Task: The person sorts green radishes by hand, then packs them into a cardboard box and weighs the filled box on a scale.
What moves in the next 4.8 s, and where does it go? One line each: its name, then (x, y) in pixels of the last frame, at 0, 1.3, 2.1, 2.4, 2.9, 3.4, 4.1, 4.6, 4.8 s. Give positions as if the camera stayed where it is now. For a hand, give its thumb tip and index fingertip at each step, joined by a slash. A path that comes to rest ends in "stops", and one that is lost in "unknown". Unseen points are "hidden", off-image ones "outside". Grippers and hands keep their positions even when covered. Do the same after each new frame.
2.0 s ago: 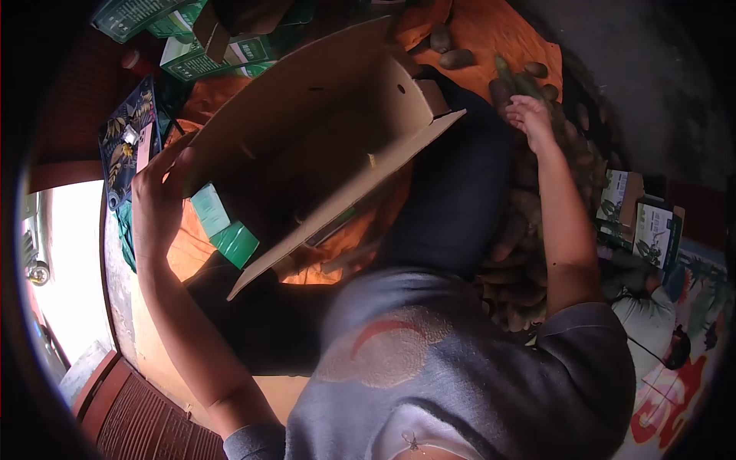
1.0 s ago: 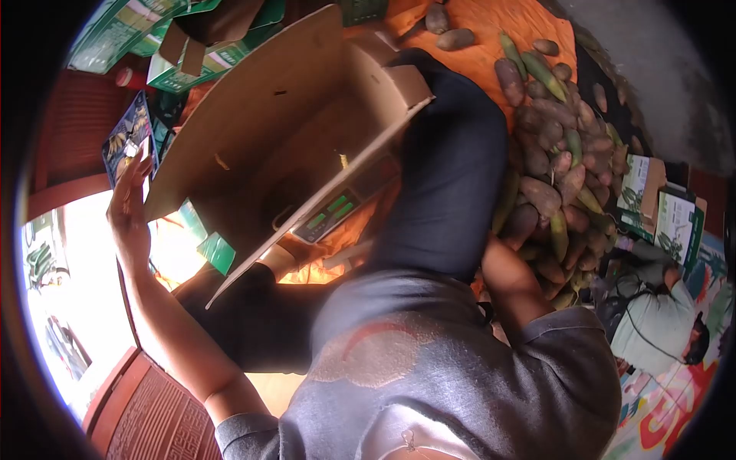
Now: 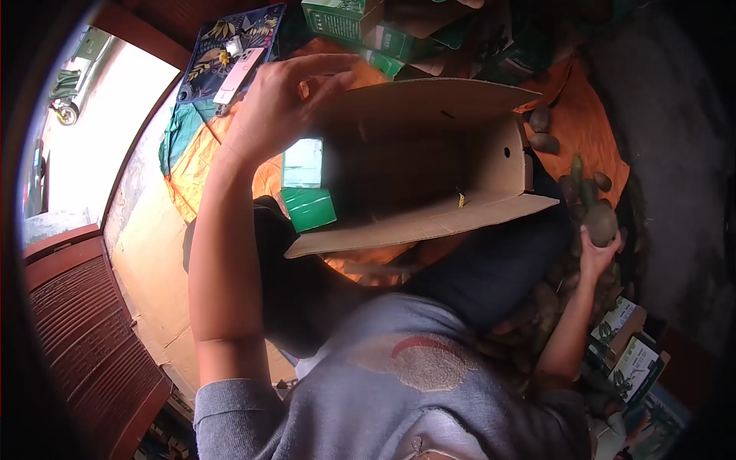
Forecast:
thick dirt-covered radish: hidden hidden (508, 321) (504, 322) (577, 262) (489, 130) hidden hidden hidden
left hand: (347, 79)/(351, 62) (343, 106)/(344, 100) (285, 75)/(302, 60) (309, 69)/(319, 59) (336, 66)/(342, 56) (356, 96)/(353, 83) (347, 93)/(348, 88) (353, 95)/(355, 87) (362, 93)/(359, 86)
right hand: (586, 227)/(617, 228) (472, 132)/(442, 89) (521, 311)/(537, 321) (514, 303)/(530, 320) (562, 270)/(593, 268) (515, 183)/(491, 87) (428, 185)/(401, 159) (624, 144)/(626, 131) (550, 202)/(552, 198)

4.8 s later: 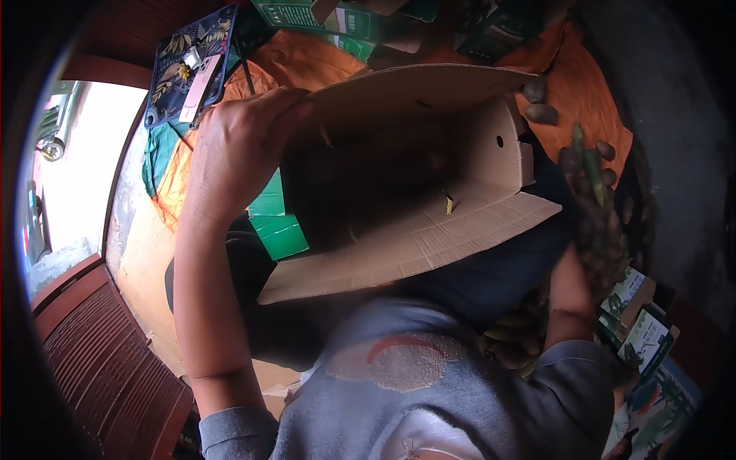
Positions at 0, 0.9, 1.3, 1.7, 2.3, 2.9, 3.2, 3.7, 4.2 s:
long green radish: hidden hidden (588, 178) (637, 97) (483, 115) (403, 138) stops
long pinkish-brown radish: hidden hidden hidden hidden hidden (551, 280) (551, 280) (550, 278) (656, 188)
left hand: (300, 108)/(298, 99) (310, 99)/(300, 93) (301, 109)/(298, 93) (290, 108)/(294, 87) (288, 115)/(293, 101) (226, 89)/(256, 45) (200, 90)/(214, 61) (206, 86)/(217, 62) (297, 98)/(294, 73)
right hand: (551, 180)/(553, 175) (521, 200)/(532, 197) (578, 197)/(597, 193) (613, 183)/(649, 68) (393, 165)/(369, 133) (596, 277)/(602, 265) (552, 289)/(575, 274) (544, 296)/(562, 272) (648, 224)/(680, 193)

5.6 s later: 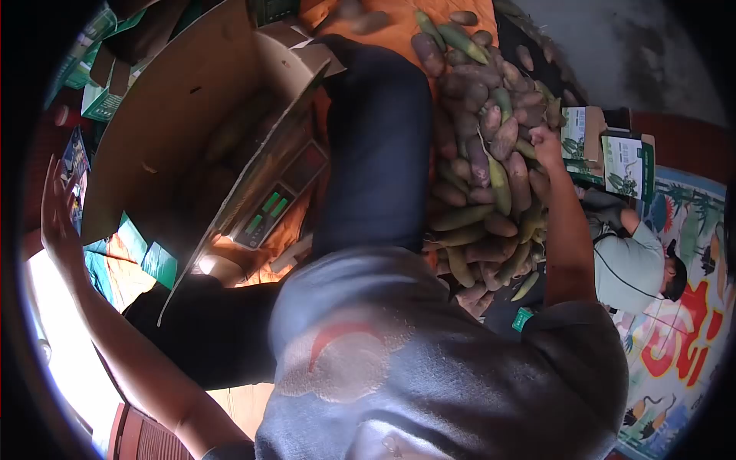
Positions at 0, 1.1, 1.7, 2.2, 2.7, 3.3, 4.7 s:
long dirt-covered radish: hidden hidden outside (245, 108) (254, 116) stops
left hand: (53, 190)/(54, 162) (56, 199)/(54, 179) (92, 162)/(91, 148) (95, 165)/(97, 156) (82, 169)/(79, 152) outside (81, 285)/(49, 237)
right hand: (531, 133)/(531, 133) (515, 175)/(533, 159) outside (227, 133)/(201, 114) outside (439, 156)/(443, 142) (462, 41)/(465, 27)

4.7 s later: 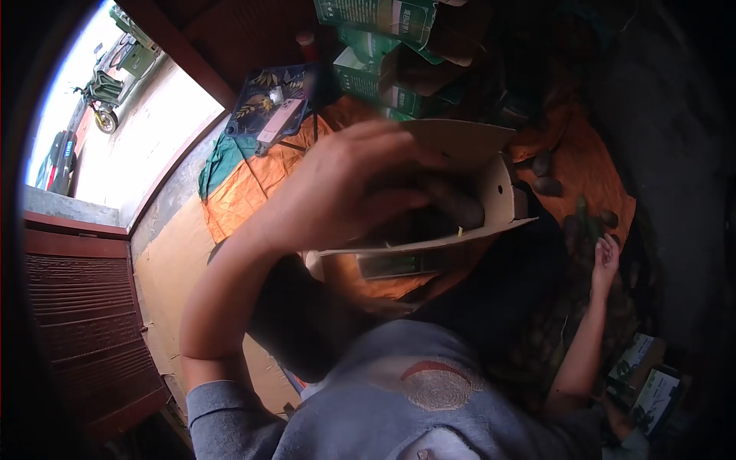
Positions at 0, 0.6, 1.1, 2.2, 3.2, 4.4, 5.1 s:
green and white cardboard gift box: (443, 190) (358, 188) (163, 195) (242, 404) hidden (272, 365) (272, 365)
green and white cardboard gift box: hidden hidden hidden outside outside (358, 84) (397, 160)
left hand: (412, 202)/(427, 162) (349, 135)/(348, 136) (189, 121)/(180, 127) (192, 409)/(192, 406) (335, 147)/(346, 119) (152, 125)/(161, 106) (327, 192)/(324, 177)
right hand: (599, 244)/(605, 235) (491, 226)/(484, 221) (313, 146)/(305, 147) (216, 363)/(204, 362) outside outside (494, 166)/(482, 160)

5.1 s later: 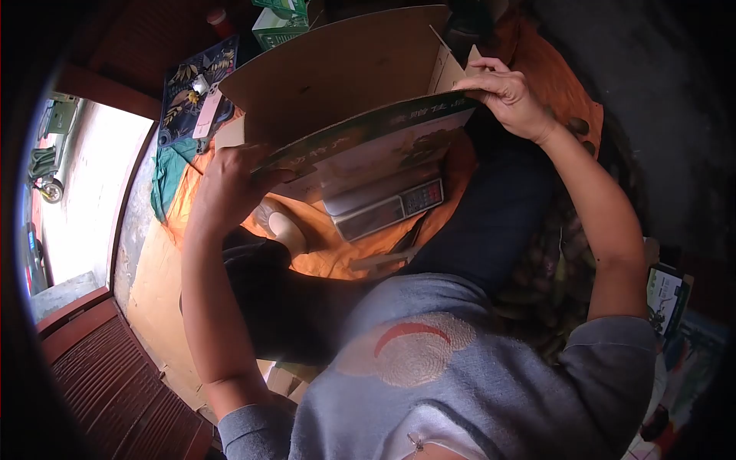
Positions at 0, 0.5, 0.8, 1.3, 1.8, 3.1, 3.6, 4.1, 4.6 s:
green and white cardboard gift box: (351, 109) (376, 123) (381, 132) (385, 135) (379, 152) stops
light green radish with root tail: hidden hidden hidden hidden hidden (622, 190) (365, 162) (393, 165) (412, 167)
left hand: (283, 172)/(275, 156) (328, 199)/(329, 191) (336, 206)/(340, 196) (342, 222)/(344, 203) (210, 135)/(222, 114) (264, 72)/(265, 61) (278, 110)/(282, 104) (264, 122)/(279, 109) (279, 108)/(286, 98)
right hand: (471, 93)/(456, 88) (499, 133)/(490, 130) (505, 142)/(494, 139) (506, 154)/(497, 140) (572, 209)/(575, 198) (611, 204)/(631, 188) (390, 160)/(376, 139) (392, 172)/(382, 170) (392, 147)/(377, 139)

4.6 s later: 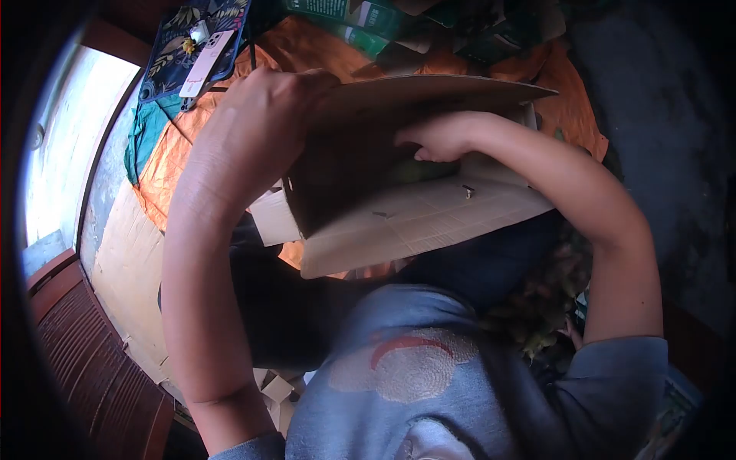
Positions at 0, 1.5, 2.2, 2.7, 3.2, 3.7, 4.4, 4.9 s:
long green radish: hidden hidden (552, 272) (605, 202) (402, 130) (412, 139) (425, 152) (425, 152)
left hand: (313, 96)/(325, 83) (211, 42)/(215, 18) (306, 39)/(319, 13) (355, 100)/(357, 69) (326, 97)/(332, 89) (324, 93)/(329, 87) (282, 37)/(288, 27) (243, 47)/(251, 41)
right hand: (423, 159)/(405, 144) (484, 304)/(483, 293) (560, 281)/(576, 273) (655, 289)/(696, 224) (413, 148)/(394, 131) (371, 148)/(352, 139) (556, 262)/(557, 251) (498, 322)/(502, 308)

